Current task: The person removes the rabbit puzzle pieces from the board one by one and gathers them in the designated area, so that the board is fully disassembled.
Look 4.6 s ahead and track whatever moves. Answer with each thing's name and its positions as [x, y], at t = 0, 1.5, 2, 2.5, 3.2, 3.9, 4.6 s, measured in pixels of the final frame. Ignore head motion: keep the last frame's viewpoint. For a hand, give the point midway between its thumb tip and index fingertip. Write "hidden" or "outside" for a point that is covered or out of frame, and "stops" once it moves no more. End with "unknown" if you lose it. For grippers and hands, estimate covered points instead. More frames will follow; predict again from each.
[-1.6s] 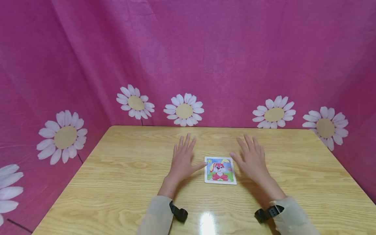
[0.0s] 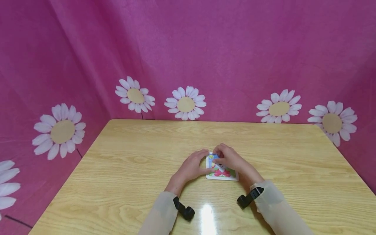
blue corner puzzle piece with yellow star: [211, 157] [220, 157] [235, 157] [245, 158] [246, 157] [245, 157] hidden
right hand: [214, 156] [223, 153] [238, 153] [247, 154] [248, 154] [247, 154] [237, 153]

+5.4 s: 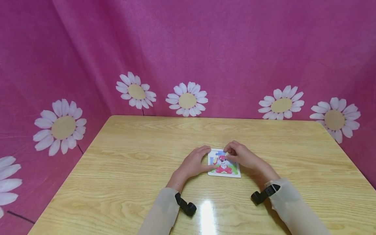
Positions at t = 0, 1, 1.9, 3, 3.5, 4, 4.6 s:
blue and red edge puzzle piece: [222, 154] [222, 154] [222, 154] [243, 154] [254, 155] [260, 155] [261, 155]
right hand: [226, 153] [226, 152] [226, 150] [248, 150] [259, 151] [265, 151] [265, 152]

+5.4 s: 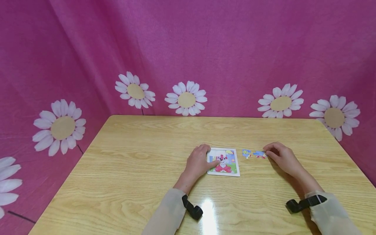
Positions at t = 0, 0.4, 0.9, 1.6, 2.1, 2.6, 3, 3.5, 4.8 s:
blue corner puzzle piece with pale yellow patch: [230, 153] [230, 153] [230, 153] [229, 153] [230, 153] [231, 152] [240, 152] [256, 153] [275, 154]
right hand: [264, 149] [253, 149] [233, 153] [231, 152] [231, 151] [234, 148] [242, 147] [258, 148] [277, 150]

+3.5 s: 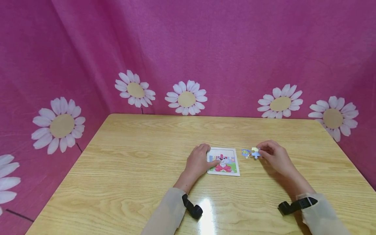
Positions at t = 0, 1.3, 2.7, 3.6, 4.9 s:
blue corner puzzle piece with pale yellow patch: [256, 153] [274, 154] stops
right hand: [258, 148] [276, 150] [266, 148] [229, 153] [219, 157]

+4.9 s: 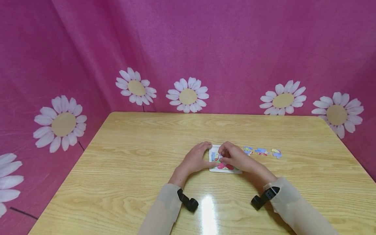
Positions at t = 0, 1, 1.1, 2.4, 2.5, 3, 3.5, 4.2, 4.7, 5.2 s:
puzzle piece with rabbit ear: [215, 156] [220, 154] [225, 154] [250, 160] [250, 160] [250, 160] [251, 160] hidden hidden hidden
right hand: [221, 154] [226, 152] [230, 152] [253, 156] [253, 157] [253, 156] [254, 157] [244, 156] [229, 155] [225, 155]

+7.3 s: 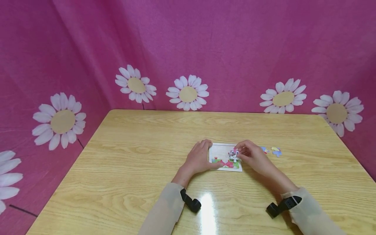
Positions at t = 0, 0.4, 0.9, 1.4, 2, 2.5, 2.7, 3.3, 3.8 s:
puzzle piece with rabbit face: [233, 155] [245, 157] [257, 159] [264, 159] [265, 160] [265, 161] [265, 161] hidden hidden
right hand: [236, 151] [246, 152] [258, 153] [266, 155] [267, 154] [266, 156] [266, 156] [248, 154] [236, 154]

